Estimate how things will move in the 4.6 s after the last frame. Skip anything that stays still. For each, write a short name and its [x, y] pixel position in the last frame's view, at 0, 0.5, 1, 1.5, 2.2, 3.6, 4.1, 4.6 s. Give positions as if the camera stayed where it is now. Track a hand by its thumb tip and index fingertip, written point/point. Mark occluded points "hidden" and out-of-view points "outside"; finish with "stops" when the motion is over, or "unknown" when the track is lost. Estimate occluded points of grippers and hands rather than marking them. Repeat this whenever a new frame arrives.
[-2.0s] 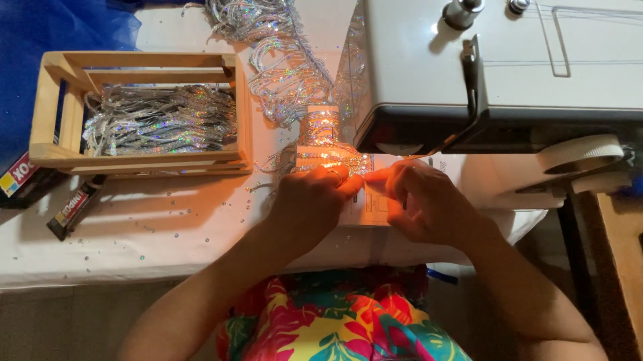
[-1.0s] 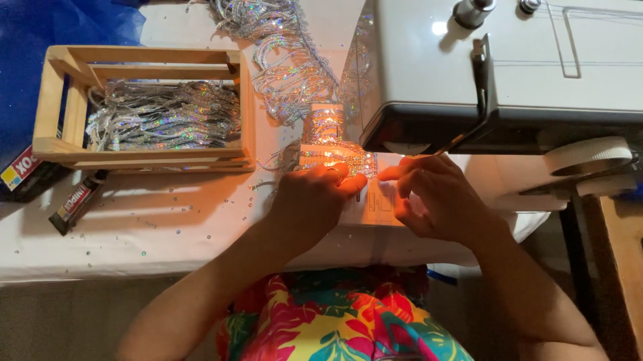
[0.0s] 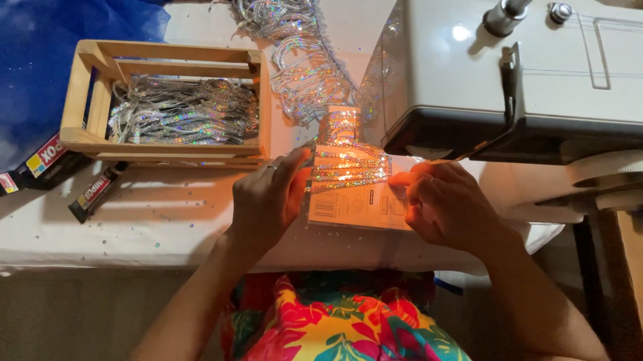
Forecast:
left hand: [300, 167]/[310, 154] [284, 177]/[290, 171] [172, 96]/[177, 97] [223, 117]/[225, 114] [220, 108]/[222, 108] [159, 101]/[173, 107] [187, 104]/[184, 101] [202, 99]/[204, 95]
right hand: [410, 203]/[416, 205] [405, 204]/[416, 205] [428, 203]/[436, 210] [497, 237]/[510, 258] [495, 243]/[480, 227] [473, 228]/[472, 226] [475, 236]/[473, 241] [475, 237]/[471, 243]

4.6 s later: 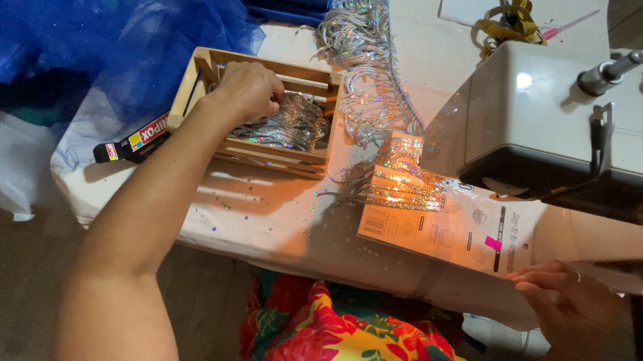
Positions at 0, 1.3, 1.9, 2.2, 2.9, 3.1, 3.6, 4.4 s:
silver sequin strand: hidden [356, 182] [391, 229] [390, 228] [429, 216] [430, 210] [428, 212] [386, 214]
left hand: [278, 106]/[280, 103] [341, 178]/[328, 175] [381, 221]/[367, 225] [382, 220]/[368, 224] [413, 209]/[420, 207] [406, 212]/[413, 215] [412, 213]/[415, 209] [330, 206]/[327, 213]
right hand: [523, 281]/[517, 287] [439, 287]/[448, 275] [403, 264]/[455, 271] [404, 262]/[455, 268] [447, 217]/[467, 236] [443, 214]/[460, 229] [446, 212]/[463, 226] [441, 217]/[462, 228]

